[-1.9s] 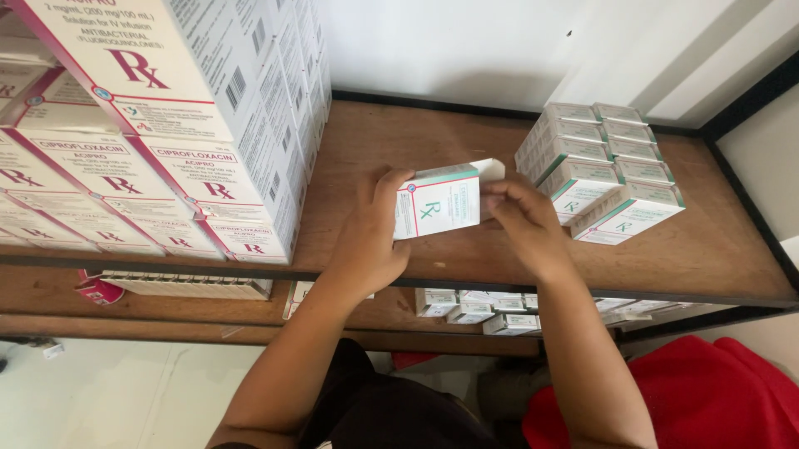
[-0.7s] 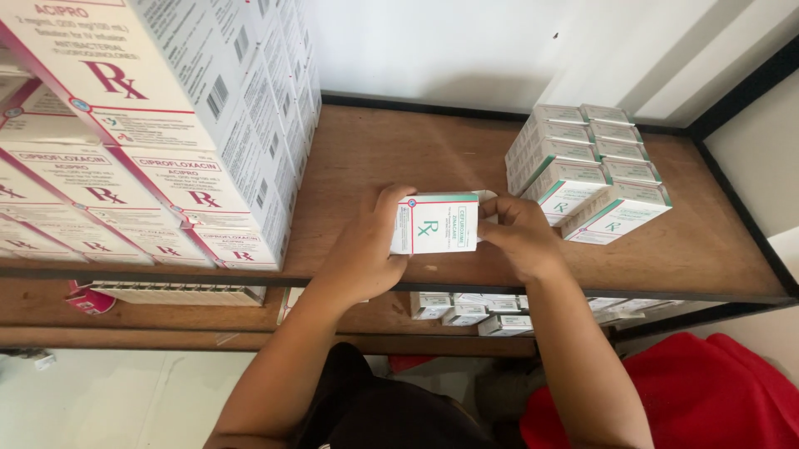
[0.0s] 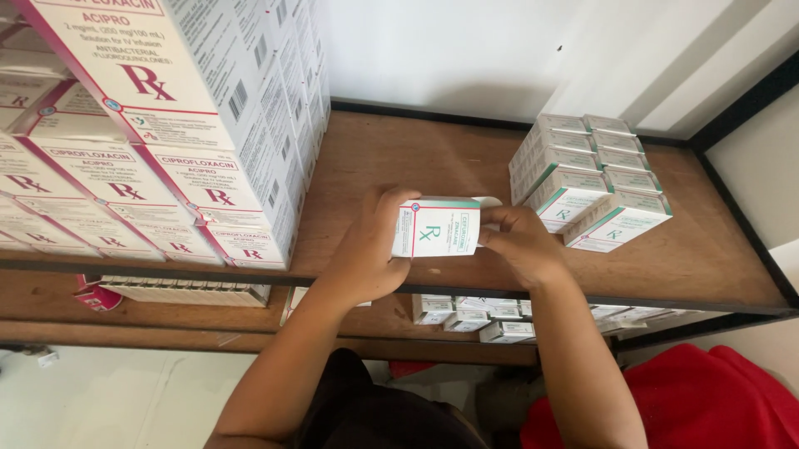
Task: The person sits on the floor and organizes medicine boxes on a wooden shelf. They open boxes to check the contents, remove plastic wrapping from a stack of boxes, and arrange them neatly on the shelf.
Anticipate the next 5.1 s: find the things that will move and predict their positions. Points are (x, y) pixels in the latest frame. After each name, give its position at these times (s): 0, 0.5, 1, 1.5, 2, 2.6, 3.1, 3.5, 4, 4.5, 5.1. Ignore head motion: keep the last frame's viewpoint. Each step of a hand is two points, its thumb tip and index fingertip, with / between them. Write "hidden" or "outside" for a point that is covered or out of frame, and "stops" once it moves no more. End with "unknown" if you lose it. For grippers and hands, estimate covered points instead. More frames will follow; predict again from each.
white and green medicine box: (437, 228) (437, 228) (432, 219) (423, 223) (417, 223) (412, 225) (422, 218) (419, 221) (412, 220) (403, 214) (418, 216)
white plastic tray: hidden hidden hidden hidden hidden hidden hidden hidden (466, 215) (453, 201) hidden
folded paper leaflet: hidden hidden hidden hidden hidden hidden hidden hidden (465, 209) (451, 194) hidden
left hand: (396, 255)/(413, 193) (405, 260)/(411, 195) (422, 259)/(407, 182) (386, 226)/(406, 200) (382, 227)/(399, 199) (377, 229)/(394, 202) (396, 220)/(388, 199) (396, 219)/(387, 216) (384, 218)/(379, 196) (369, 209)/(379, 192) (364, 196)/(383, 223)
right hand: (471, 233)/(464, 223) (476, 229)/(469, 224) (472, 228)/(475, 213) (448, 242)/(458, 237) (441, 245)/(455, 246) (431, 250)/(448, 256) (465, 217)/(465, 211) (465, 215)/(462, 215) (470, 209)/(471, 209) (479, 202)/(474, 205) (478, 224)/(467, 206)

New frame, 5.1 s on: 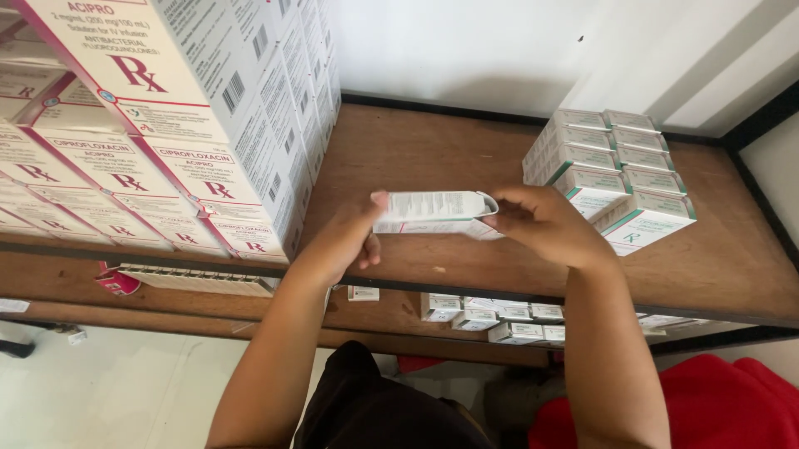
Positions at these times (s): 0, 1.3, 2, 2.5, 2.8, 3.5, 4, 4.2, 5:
white and green medicine box: (428, 212) (436, 226) (404, 214) (386, 198) (366, 192) stops
white plastic tray: hidden hidden (489, 198) (497, 182) (472, 210) (458, 210) (460, 201) (456, 200) (453, 220)
folded paper leaflet: hidden hidden (491, 195) (507, 181) (481, 206) (513, 187) (488, 231) (482, 235) hidden
glass vial with blue cap: hidden hidden hidden (472, 195) (454, 234) (452, 226) (453, 218) (449, 216) (458, 233)
clear ampoule with white label: hidden hidden hidden hidden hidden (443, 208) (443, 201) (439, 198) (438, 228)
left hand: (374, 189)/(394, 217) (420, 264)/(418, 194) (393, 254)/(381, 189) (384, 227)/(352, 176) (464, 264)/(426, 161) (462, 249)/(431, 195) (464, 247)/(426, 186) (463, 240)/(423, 179) (462, 208)/(449, 182)
right hand: (491, 221)/(480, 202) (485, 222)/(478, 208) (515, 179)/(502, 183) (534, 166)/(521, 171) (503, 184)/(494, 190) (535, 172)/(539, 152) (509, 199)/(504, 187) (502, 201)/(492, 185) (486, 194)/(485, 173)

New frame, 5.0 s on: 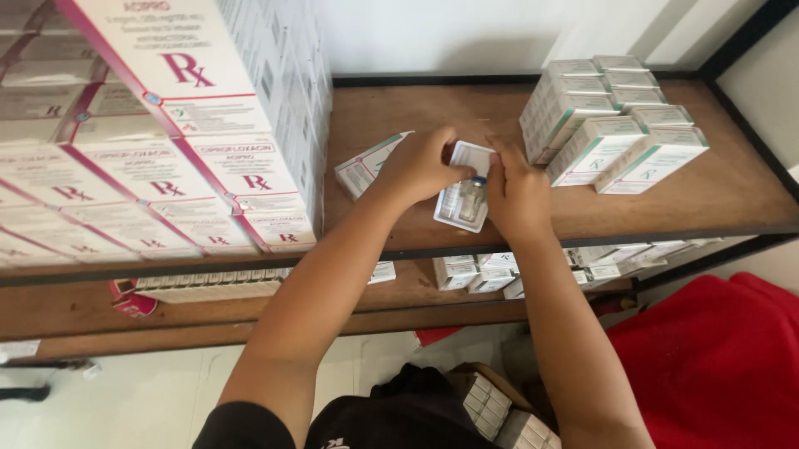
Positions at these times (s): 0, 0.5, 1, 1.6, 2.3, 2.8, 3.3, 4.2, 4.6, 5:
left hand: (471, 174)/(455, 151) (459, 179)/(447, 156) (459, 171)/(460, 148) (467, 156)/(467, 142) (471, 151)/(459, 141) (472, 151)/(474, 138) (478, 156)/(477, 144) stops

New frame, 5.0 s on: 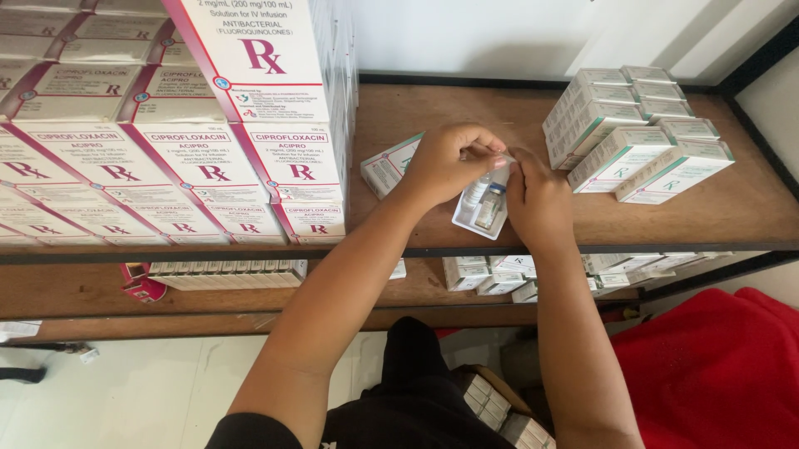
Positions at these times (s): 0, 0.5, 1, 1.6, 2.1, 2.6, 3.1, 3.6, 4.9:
white plastic tray: (484, 196) (482, 195) (484, 196) (491, 204) (497, 210) (498, 198) (491, 196) (491, 198) (492, 208)
glass vial with blue cap: (489, 208) (489, 208) (489, 208) (494, 202) (498, 197) (500, 192) (490, 165) (484, 175) (498, 182)
left hand: (503, 162)/(500, 149) (497, 170)/(488, 155) (493, 171)/(487, 158) (505, 190)/(500, 180) (505, 199)/(505, 187) (514, 208)/(508, 188) (501, 142)/(516, 134) (514, 177)/(499, 149) (521, 190)/(505, 175)

